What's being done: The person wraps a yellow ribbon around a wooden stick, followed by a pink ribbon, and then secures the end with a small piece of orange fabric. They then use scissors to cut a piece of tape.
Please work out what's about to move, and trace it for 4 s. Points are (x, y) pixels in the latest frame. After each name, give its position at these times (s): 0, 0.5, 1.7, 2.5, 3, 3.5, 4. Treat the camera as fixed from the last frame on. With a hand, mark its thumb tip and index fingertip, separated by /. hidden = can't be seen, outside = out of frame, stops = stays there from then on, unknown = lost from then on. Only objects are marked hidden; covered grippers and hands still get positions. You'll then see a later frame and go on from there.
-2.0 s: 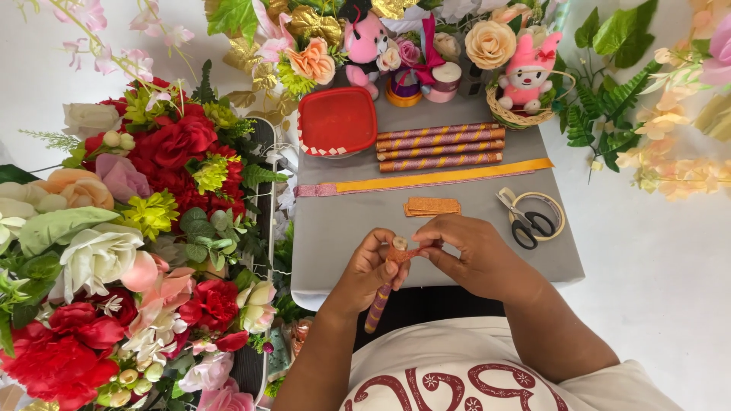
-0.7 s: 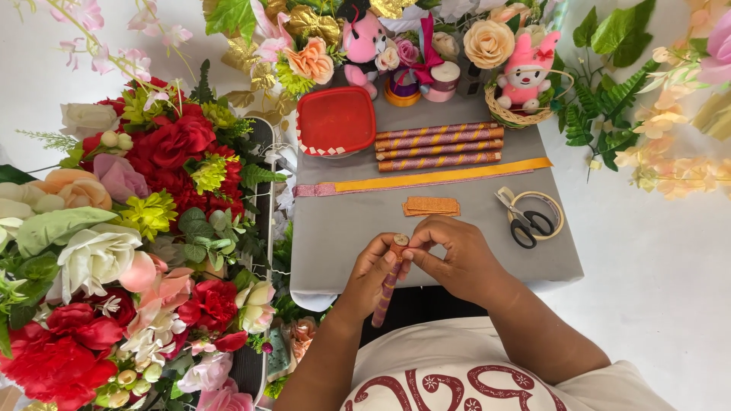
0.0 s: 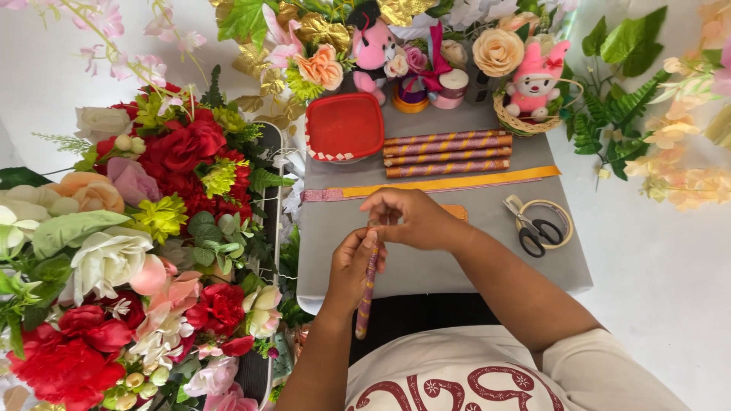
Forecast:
ribbon-wrapped wooden stick: (367, 285) (345, 276) (368, 271) (400, 294) (385, 207) (342, 253) (382, 279)
small orange fabric strip: (372, 235) (330, 219) (368, 220) (426, 250) (458, 228) (392, 297) (396, 340)
small orange fabric strip: (453, 212) (453, 212) (453, 212) (453, 212) (453, 212) (453, 212) (427, 213)
left hand: (369, 235)/(379, 232) (329, 228)/(340, 223) (369, 231)/(375, 224) (397, 256)/(407, 232) (371, 276)/(313, 218) (312, 233)/(309, 222) (370, 237)/(377, 226)
right hand: (370, 230)/(365, 210) (351, 155)/(352, 153) (375, 224)/(381, 219) (426, 258)/(414, 247) (473, 228)/(466, 223) (411, 280)/(404, 271) (430, 207)/(428, 210)

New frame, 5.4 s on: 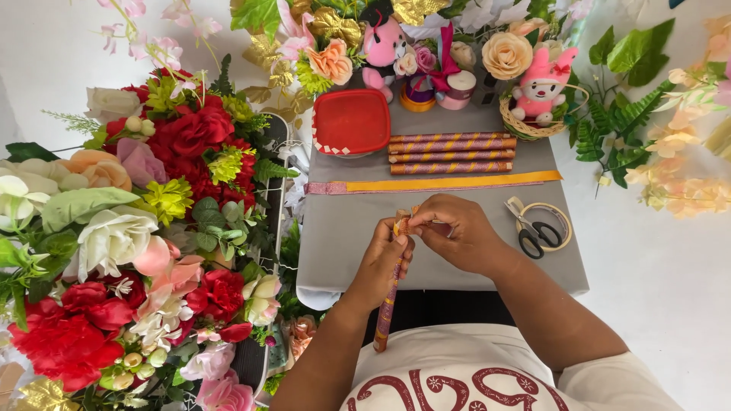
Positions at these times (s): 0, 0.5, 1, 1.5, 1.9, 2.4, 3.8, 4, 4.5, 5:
ribbon-wrapped wooden stick: (391, 285) (369, 282) (346, 281) (345, 282) (378, 237) (398, 243) (398, 275) (396, 278) (403, 281) (409, 283)
small orange fabric strip: (380, 344) (361, 342) (340, 342) hidden hidden hidden hidden (381, 322) (389, 315) (400, 324)
small orange fabric strip: (411, 225) (389, 218) (334, 208) (326, 211) (363, 228) (403, 242) (435, 241) (432, 246) (439, 254) (433, 253)
left hand: (401, 238)/(410, 228) (377, 229)/(386, 227) (352, 228)/(362, 226) (350, 228)/(360, 226) (380, 231)/(392, 233) (403, 244)/(408, 239) (406, 247)/(398, 230) (400, 248)/(397, 234) (407, 259)/(417, 249) (405, 253)/(415, 239)
right hand: (416, 226)/(406, 225) (401, 191)/(399, 187) (346, 153)/(348, 148) (352, 156)/(351, 158) (388, 226)/(389, 228) (403, 230)/(402, 223) (430, 240)/(419, 224) (432, 242)/(420, 226) (431, 249)/(412, 230) (426, 251)/(410, 227)

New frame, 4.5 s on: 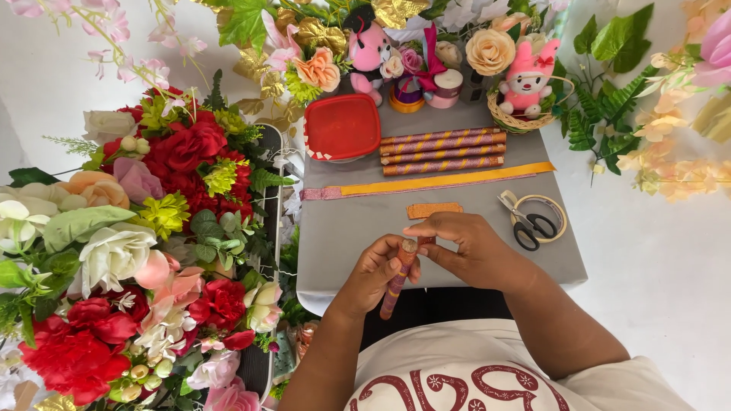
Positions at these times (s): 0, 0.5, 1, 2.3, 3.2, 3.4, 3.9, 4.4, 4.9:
ribbon-wrapped wooden stick: (397, 280) (402, 281) (386, 272) (317, 275) (362, 259) (370, 260) (376, 266) (367, 266) (435, 167)
small orange fabric strip: (385, 314) (395, 322) (383, 312) (325, 329) hidden hidden hidden (404, 310) (502, 160)
small orange fabric strip: (412, 248) (408, 248) (389, 237) (310, 223) (364, 214) (373, 217) (381, 228) (329, 219) (372, 175)
left hand: (400, 258)/(410, 247) (398, 251)/(407, 237) (382, 245)/(396, 239) (311, 232)/(318, 228) (366, 226)/(369, 218) (374, 228)/(377, 221) (382, 235)/(389, 229) (323, 227)/(345, 221) (331, 227)/(325, 216)
right hand: (421, 246)/(400, 228) (417, 248)/(400, 225) (382, 248)/(375, 230) (327, 158)/(324, 156) (379, 220)/(389, 201) (385, 218)/(397, 200) (388, 229)/(396, 197) (378, 260)/(362, 236) (445, 173)/(439, 164)

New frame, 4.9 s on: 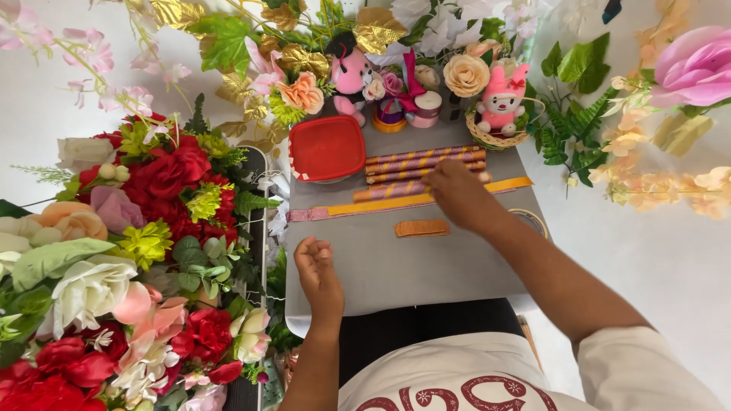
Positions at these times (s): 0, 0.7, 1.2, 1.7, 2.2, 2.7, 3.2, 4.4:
small orange fabric strip: (360, 196) (374, 189) stops
black-handled scissors: hidden hidden (506, 235) (506, 242) (533, 252) (502, 258) (491, 253) (418, 253)
roll of white tape: (528, 226) (528, 226) (528, 226) (528, 226) (528, 226) (502, 246) (509, 243) hidden
left hand: (320, 250)/(314, 239) (342, 255)/(340, 248) (368, 254)/(369, 247) (492, 221)/(495, 213) (477, 228)/(479, 230) (452, 239)/(456, 238) (423, 255)/(427, 258) (404, 258)/(410, 256)
right hand: (430, 192)/(423, 184) (437, 177)/(432, 168) (520, 223)/(519, 211) (511, 258)/(506, 231) (542, 268)/(528, 243) (510, 272)/(502, 253) (494, 272)/(489, 249) (442, 251)/(437, 250)

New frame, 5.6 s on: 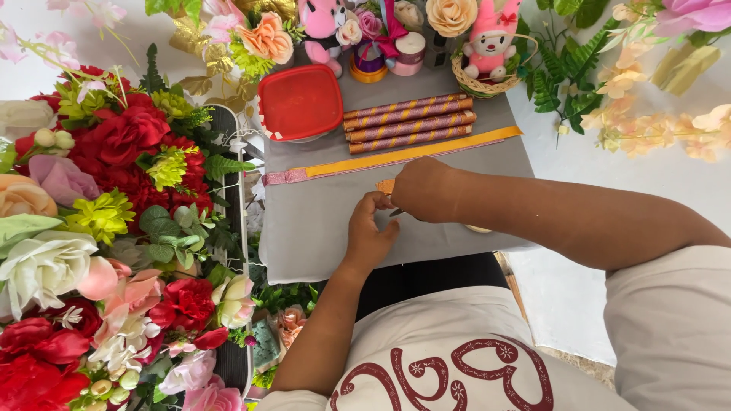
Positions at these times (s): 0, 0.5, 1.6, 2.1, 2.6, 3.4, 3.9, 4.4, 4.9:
black-handled scissors: (400, 211) (411, 210) (406, 211) (411, 209) (416, 209) (410, 205) (409, 208) (414, 206) (417, 208)
left hand: (393, 222)/(388, 206) (395, 219)/(386, 199) (392, 217)/(372, 189) (397, 223)/(374, 186) (397, 217)/(373, 179) (394, 214)/(361, 179) (392, 213)/(359, 179) (401, 218)/(375, 171) (402, 217)/(378, 172)
right hand: (423, 201)/(421, 204) (421, 221)/(414, 204) (426, 201)/(424, 203) (429, 202)/(426, 201) (428, 218)/(420, 201) (430, 199)/(423, 196) (427, 201)/(424, 201) (434, 201)/(430, 199) (432, 213)/(422, 202)

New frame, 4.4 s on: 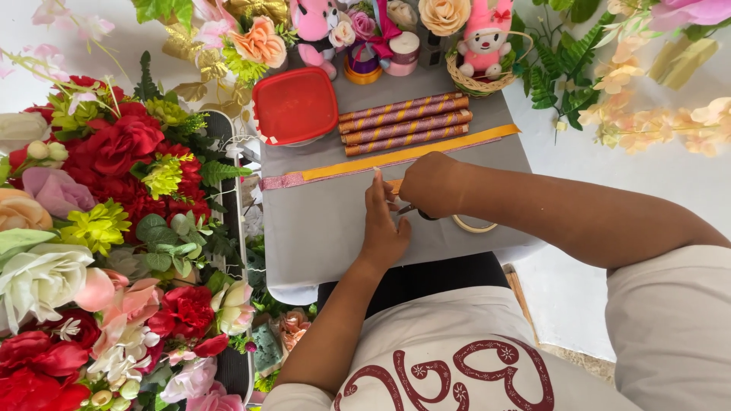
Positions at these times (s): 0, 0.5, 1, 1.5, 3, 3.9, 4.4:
black-handled scissors: (413, 208) (416, 209) (411, 206) (441, 185) (477, 186) stops
left hand: (401, 219)/(373, 173) (401, 218)/(376, 174) (395, 214)/(373, 178) (436, 230)/(403, 196) (263, 198)/(262, 175) (262, 194)/(272, 173) (261, 194)/(269, 173)
right hand: (433, 202)/(429, 200) (431, 215)/(421, 204) (431, 199)/(422, 197) (451, 187)/(447, 182) (297, 146)/(295, 147) (291, 141)/(284, 133) (297, 169)/(294, 169)

